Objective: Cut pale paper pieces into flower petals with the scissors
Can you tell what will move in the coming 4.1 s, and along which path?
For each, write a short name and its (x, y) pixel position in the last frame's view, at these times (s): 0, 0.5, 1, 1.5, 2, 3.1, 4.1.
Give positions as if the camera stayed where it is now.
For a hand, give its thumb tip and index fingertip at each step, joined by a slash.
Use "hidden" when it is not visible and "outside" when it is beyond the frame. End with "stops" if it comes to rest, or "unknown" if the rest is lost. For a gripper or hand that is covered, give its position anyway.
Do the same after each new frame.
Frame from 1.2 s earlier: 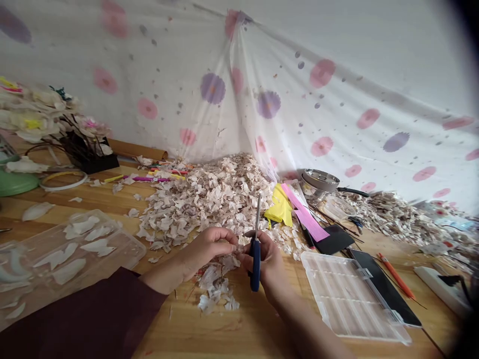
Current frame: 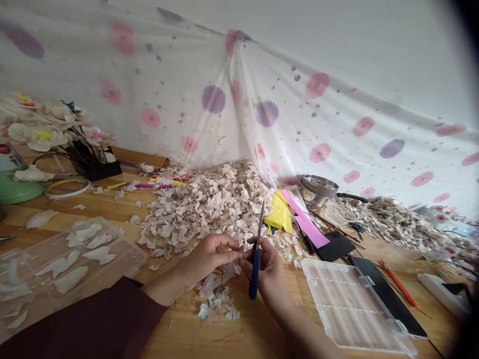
blue-handled scissors: (257, 254) (242, 274) (242, 275) (241, 276) (241, 276) (259, 258) (247, 273)
small pale paper piece: (242, 254) (225, 227) (225, 227) (226, 231) (225, 232) (237, 264) (225, 232)
left hand: (241, 255)/(240, 255) (223, 227)/(226, 224) (224, 228)/(227, 224) (227, 234)/(231, 233) (226, 236)/(229, 238) (237, 268)/(236, 273) (229, 233)/(230, 235)
right hand: (235, 263)/(248, 245) (224, 288)/(238, 280) (222, 288)/(230, 272) (235, 284)/(225, 263) (235, 283)/(226, 263) (237, 262)/(251, 244) (229, 282)/(236, 271)

